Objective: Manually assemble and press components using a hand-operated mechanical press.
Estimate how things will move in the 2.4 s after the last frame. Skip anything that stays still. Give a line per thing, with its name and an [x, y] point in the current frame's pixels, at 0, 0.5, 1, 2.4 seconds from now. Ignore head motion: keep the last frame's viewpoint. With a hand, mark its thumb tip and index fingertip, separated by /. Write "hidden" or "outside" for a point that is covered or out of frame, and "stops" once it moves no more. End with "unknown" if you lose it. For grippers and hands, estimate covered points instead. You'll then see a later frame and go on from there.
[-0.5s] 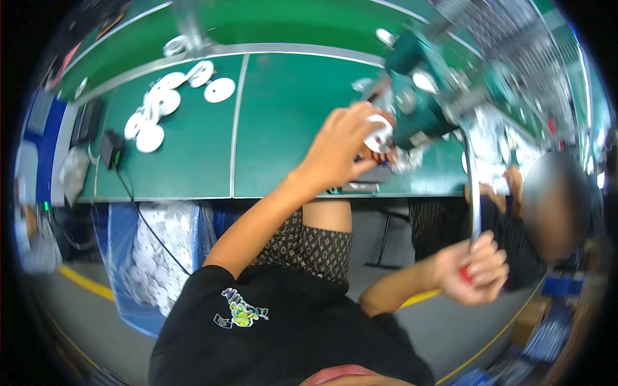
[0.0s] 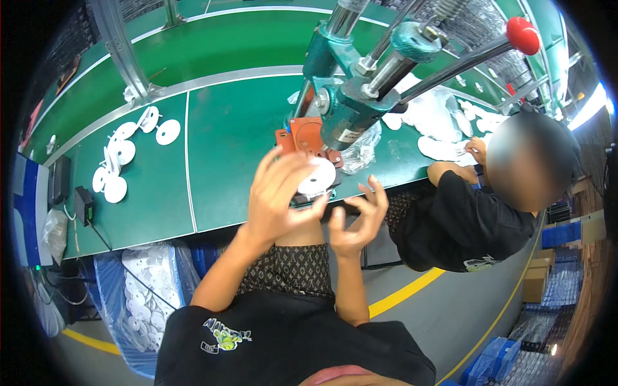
white plastic disc: [315, 177] [401, 140] [391, 125] [404, 123]
white plastic disc: [168, 132] [168, 132] [187, 130] [235, 176]
left hand: [320, 197]/[316, 169] [229, 172]/[214, 139] [184, 141]/[181, 133] [234, 191]/[226, 168]
right hand: [339, 208]/[352, 199] [376, 151]/[407, 136] [381, 130]/[401, 120] [358, 172]/[361, 154]

